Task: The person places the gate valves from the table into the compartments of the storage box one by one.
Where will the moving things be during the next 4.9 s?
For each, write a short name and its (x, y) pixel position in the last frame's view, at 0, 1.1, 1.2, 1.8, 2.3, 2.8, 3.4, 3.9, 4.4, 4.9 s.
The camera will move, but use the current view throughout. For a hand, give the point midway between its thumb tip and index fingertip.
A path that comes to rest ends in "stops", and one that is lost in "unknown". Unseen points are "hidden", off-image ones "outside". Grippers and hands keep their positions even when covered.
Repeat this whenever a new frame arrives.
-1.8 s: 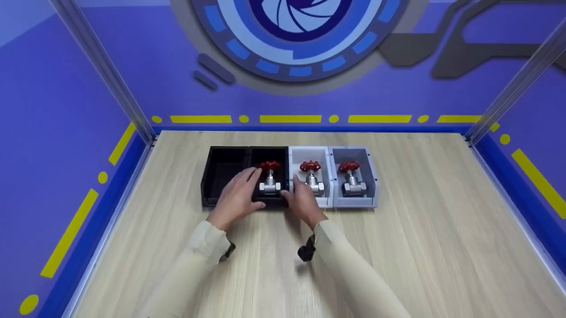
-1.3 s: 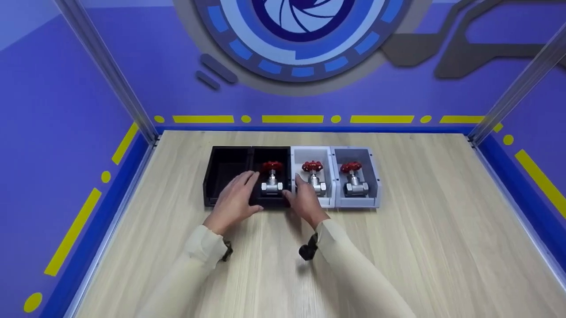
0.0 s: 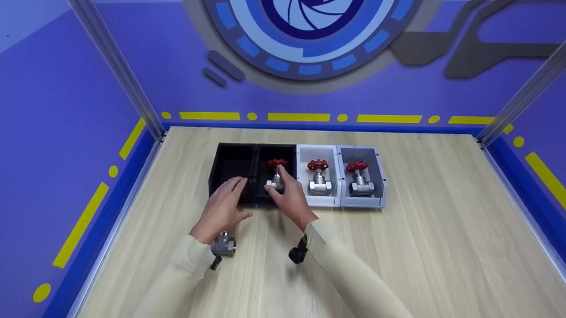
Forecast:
left hand: (252, 199) (244, 213) (243, 215) (241, 227) (237, 233) (236, 235) (238, 237) (235, 235) (232, 233) (231, 232)
right hand: (276, 178) (258, 185) stops

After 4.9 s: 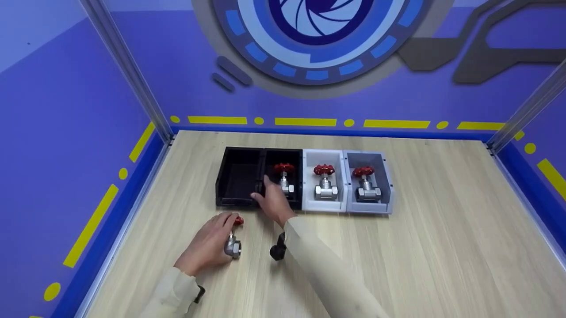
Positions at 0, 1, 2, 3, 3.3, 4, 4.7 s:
steel gate valve with red handwheel: (232, 238) (231, 229) (233, 211) (235, 200) (237, 195) (239, 187) (242, 180)
left hand: (237, 235) (236, 228) (239, 209) (242, 198) (243, 194) (245, 187) (247, 181)

